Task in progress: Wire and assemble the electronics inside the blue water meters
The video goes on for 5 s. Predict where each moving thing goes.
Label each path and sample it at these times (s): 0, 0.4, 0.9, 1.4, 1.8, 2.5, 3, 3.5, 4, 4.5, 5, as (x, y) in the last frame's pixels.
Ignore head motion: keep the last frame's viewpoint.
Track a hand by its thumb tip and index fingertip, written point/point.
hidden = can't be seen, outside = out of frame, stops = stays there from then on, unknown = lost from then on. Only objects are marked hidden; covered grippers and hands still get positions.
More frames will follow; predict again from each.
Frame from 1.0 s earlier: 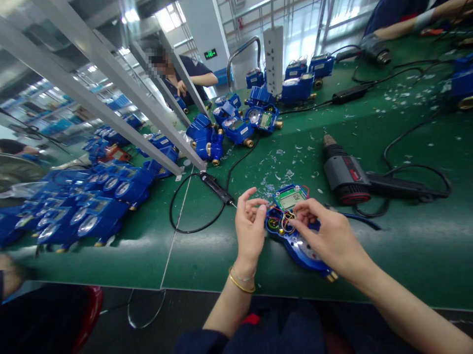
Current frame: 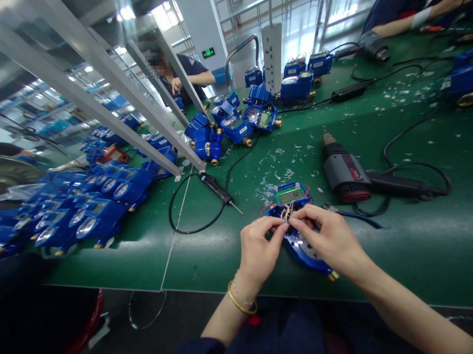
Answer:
left hand: (286, 226)/(290, 230) (287, 227)/(291, 232) (282, 222)/(286, 229) (277, 213)/(283, 219) (267, 204)/(273, 212) (297, 228)/(296, 233) (291, 227)/(293, 224) (265, 208)/(268, 215) (281, 215)/(277, 222) (297, 224)/(306, 219) (294, 224)/(298, 224)
right hand: (290, 220)/(290, 229) (289, 221)/(289, 226) (292, 223)/(295, 228) (299, 218)/(306, 234) (304, 213)/(311, 230) (294, 223)/(292, 228) (294, 225)/(289, 228) (296, 227)/(297, 236) (309, 219)/(311, 232) (301, 234)/(296, 237) (300, 230)/(303, 236)

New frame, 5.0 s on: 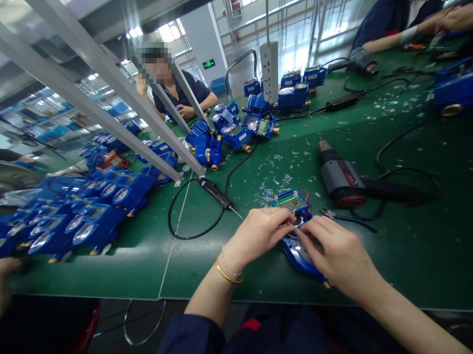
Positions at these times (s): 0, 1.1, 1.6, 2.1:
left hand: (294, 228)/(297, 228) (289, 214)/(291, 218) (286, 210)/(286, 214) (271, 208)/(275, 202)
right hand: (300, 234)/(303, 240) (295, 225)/(300, 239) (292, 227)/(298, 241) (295, 232)/(299, 244)

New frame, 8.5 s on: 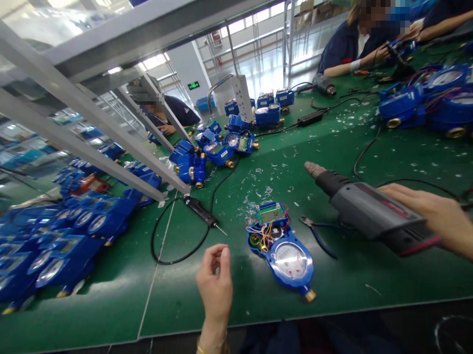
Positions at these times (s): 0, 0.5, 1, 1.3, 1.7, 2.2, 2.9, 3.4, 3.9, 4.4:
open blue water meter with wires: (281, 250) (284, 250) (285, 252) (282, 254) (281, 255) (281, 257) (279, 258) (279, 258) (278, 256) (278, 260)
left hand: (226, 251)/(226, 252) (266, 229)/(265, 239) (264, 227)/(264, 231) (262, 231)/(261, 233) (261, 233)/(261, 239) (259, 233)/(261, 236) (215, 228)/(218, 221) (258, 233)/(256, 235) (232, 222)/(233, 229) (254, 235)/(254, 237)

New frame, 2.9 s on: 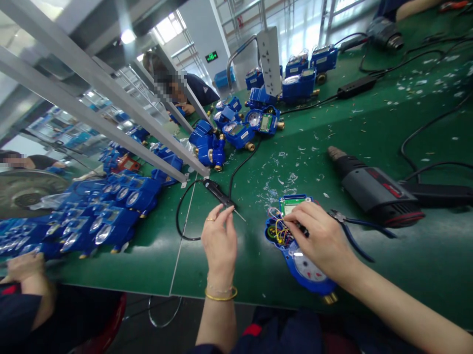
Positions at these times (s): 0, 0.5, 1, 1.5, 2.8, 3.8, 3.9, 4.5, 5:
left hand: (233, 214)/(237, 206) (281, 224)/(279, 225) (253, 211)/(253, 217) (277, 226)/(275, 228) (276, 220)/(283, 235) (282, 231)/(282, 232) (283, 231)/(283, 234) (261, 213)/(262, 217) (279, 229)/(278, 228)
right hand: (288, 221)/(287, 225) (283, 225)/(281, 226) (283, 224)/(280, 231) (281, 227)/(280, 233) (286, 225)/(286, 232) (287, 228)/(285, 233) (286, 228)/(284, 233) (282, 224)/(280, 231) (282, 225)/(280, 230)

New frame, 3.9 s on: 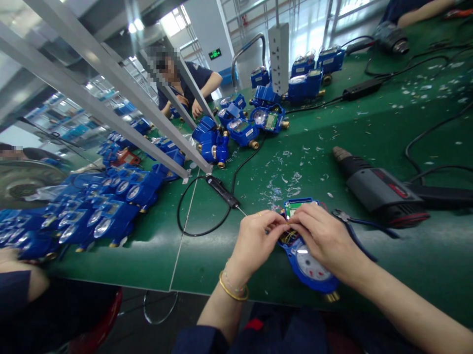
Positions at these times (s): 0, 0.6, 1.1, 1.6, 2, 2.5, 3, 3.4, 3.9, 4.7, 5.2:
left hand: (289, 227)/(289, 230) (268, 208)/(268, 213) (286, 224)/(285, 223) (279, 225)/(285, 229) (280, 230)/(281, 231) (273, 224)/(270, 228) (287, 228)/(285, 229) (286, 230)/(286, 230) (288, 230)/(284, 231) (293, 226)/(287, 228) (290, 224)/(285, 226)
right hand: (293, 224)/(291, 229) (289, 220)/(287, 226) (289, 221)/(287, 225) (287, 226)/(285, 228) (289, 228)/(284, 230) (292, 224)/(289, 225) (288, 226)/(287, 226) (289, 227)/(286, 228) (289, 228)/(286, 229) (295, 224)/(292, 227) (300, 219)/(297, 222)

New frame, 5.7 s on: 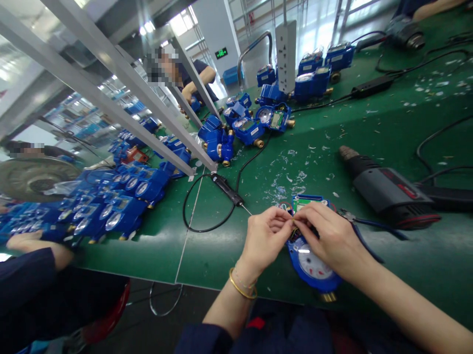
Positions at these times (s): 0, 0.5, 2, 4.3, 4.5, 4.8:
right hand: (299, 221)/(295, 223) (300, 220)/(299, 223) (307, 211)/(309, 218) unknown

